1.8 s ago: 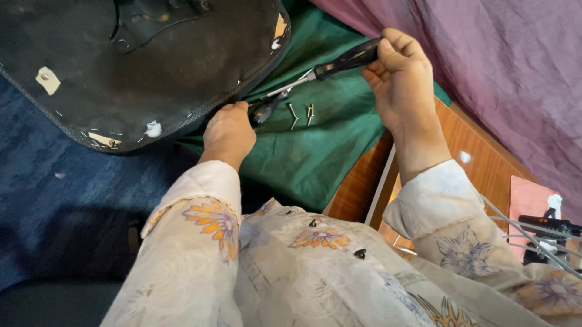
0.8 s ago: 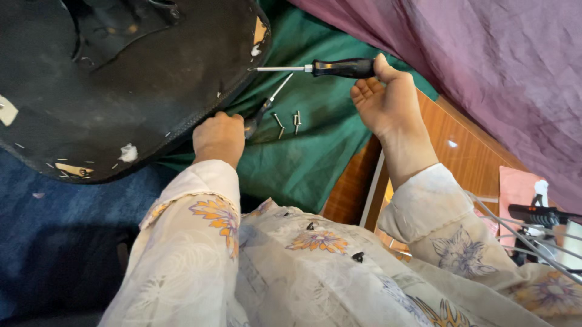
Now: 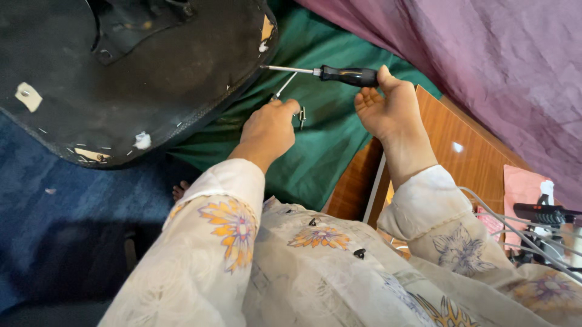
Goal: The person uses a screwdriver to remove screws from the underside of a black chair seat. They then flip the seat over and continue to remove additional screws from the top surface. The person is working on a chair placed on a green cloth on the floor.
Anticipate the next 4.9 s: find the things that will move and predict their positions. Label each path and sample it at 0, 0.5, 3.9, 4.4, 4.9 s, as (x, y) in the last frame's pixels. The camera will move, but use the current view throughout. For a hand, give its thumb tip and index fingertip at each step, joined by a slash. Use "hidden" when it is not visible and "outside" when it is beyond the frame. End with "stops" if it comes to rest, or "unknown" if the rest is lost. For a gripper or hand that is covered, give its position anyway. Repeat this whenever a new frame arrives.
black-handled screwdriver: (330, 74) (307, 75) hidden hidden hidden
wheeled chair base with column and mounting plate: (136, 23) (136, 23) outside outside outside
left hand: (283, 122)/(294, 113) (271, 91)/(252, 76) unknown
right hand: (386, 67)/(377, 73) (363, 66)/(353, 73) outside outside outside

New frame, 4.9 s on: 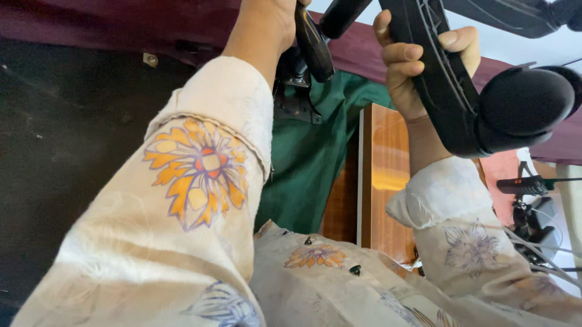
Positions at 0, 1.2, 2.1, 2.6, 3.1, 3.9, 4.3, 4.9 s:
black-handled screwdriver: hidden (235, 104) (256, 98) (269, 159) (269, 134) (250, 142) (247, 136) (245, 154)
black chair seat: (68, 136) (68, 136) (66, 136) (73, 135) (105, 148) (70, 144) (75, 151) (53, 145)
wheeled chair base with column and mounting plate: (347, 14) (378, 60) stops
right hand: (448, 35)/(402, 8) (218, 106)/(222, 103) (242, 93)/(243, 96) (253, 164)/(260, 154) (255, 130)/(258, 128) (234, 135)/(237, 132) (227, 117)/(233, 121) (223, 139)/(227, 140)

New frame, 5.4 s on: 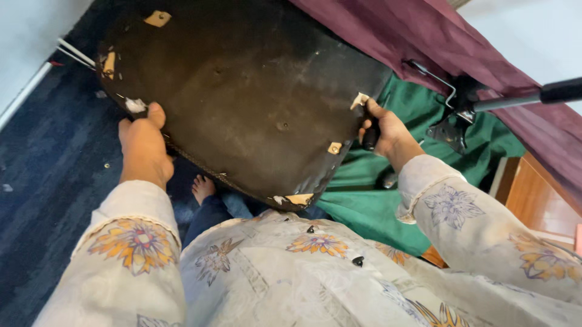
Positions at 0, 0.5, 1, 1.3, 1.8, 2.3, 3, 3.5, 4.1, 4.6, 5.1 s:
black-handled screwdriver: (372, 132) (359, 161) (345, 155) (335, 150) (312, 155) (327, 146) (325, 155) (324, 157) (325, 156) (313, 141) (315, 144)
black chair seat: (246, 91) (228, 90) (237, 89) (230, 93) (248, 105) (248, 112) stops
left hand: (157, 105)/(135, 109) (125, 80)/(103, 73) (126, 62)/(101, 34) (184, 111)/(153, 77) (274, 146)/(271, 110) (265, 158)/(271, 132) (260, 154)/(274, 139) (266, 160)/(279, 145) (266, 160)/(279, 144) (297, 153)/(290, 152) (297, 158)/(293, 156)
right hand: (370, 100)/(367, 110) (356, 131)/(354, 138) (338, 135)/(340, 139) (329, 133)/(330, 133) (321, 170)/(302, 136) (338, 153)/(334, 132) (338, 163)/(333, 134) (335, 166)/(332, 133) (333, 165)/(334, 134) (298, 150)/(307, 117) (307, 149)/(315, 125)

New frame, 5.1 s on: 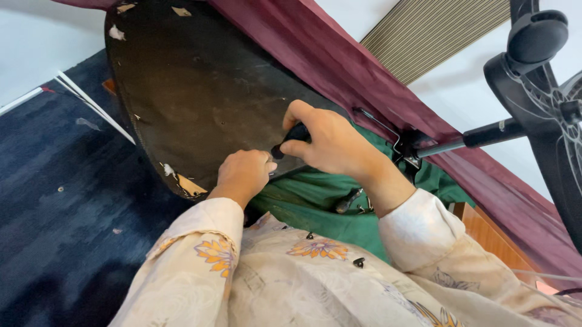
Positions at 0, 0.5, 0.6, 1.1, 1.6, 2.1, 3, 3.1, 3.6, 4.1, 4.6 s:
right hand: (281, 147)/(290, 125) (288, 144)/(290, 132) (290, 149)/(287, 131) (292, 143)/(289, 125) (293, 139)/(289, 122) (293, 138)/(290, 124) (294, 136)/(294, 126) (290, 140)/(288, 127) (287, 135)/(284, 118) (291, 134)/(287, 117) (291, 138)/(289, 123)

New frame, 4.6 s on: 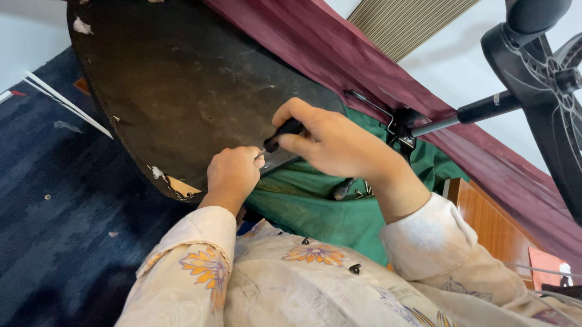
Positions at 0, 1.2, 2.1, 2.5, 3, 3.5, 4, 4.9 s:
left hand: (261, 160)/(258, 159) (259, 162)/(260, 156) (285, 147)/(278, 130) (287, 153)/(269, 134) (285, 152)/(269, 133) (284, 153)/(269, 138) (282, 149)/(269, 134) (283, 149)/(273, 137)
right hand: (280, 135)/(277, 118) (289, 138)/(285, 129) (285, 136)/(276, 127) (285, 129)/(289, 122) (287, 126)/(289, 123) (284, 132)/(287, 125) (284, 132)/(287, 123) (284, 126)/(287, 112)

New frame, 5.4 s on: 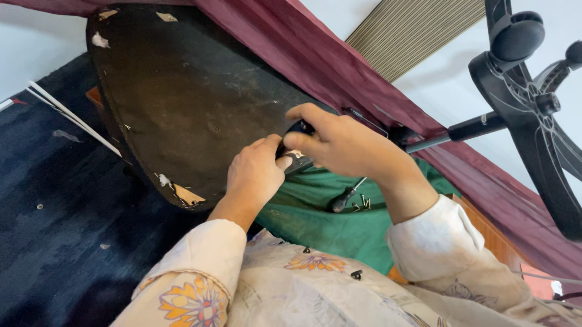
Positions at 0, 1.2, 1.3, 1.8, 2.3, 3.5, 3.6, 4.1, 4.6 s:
left hand: (288, 160)/(281, 147) (282, 161)/(280, 143) (282, 159)/(279, 143) (284, 156)/(279, 142) (281, 160)/(278, 142) (283, 167)/(275, 156) stops
right hand: (295, 141)/(291, 128) (293, 145)/(290, 133) (289, 149)/(282, 133) (285, 144)/(283, 132) (285, 151)/(277, 136) (284, 154)/(274, 140) (288, 147)/(282, 132) (288, 146)/(285, 128) (284, 148)/(284, 131)

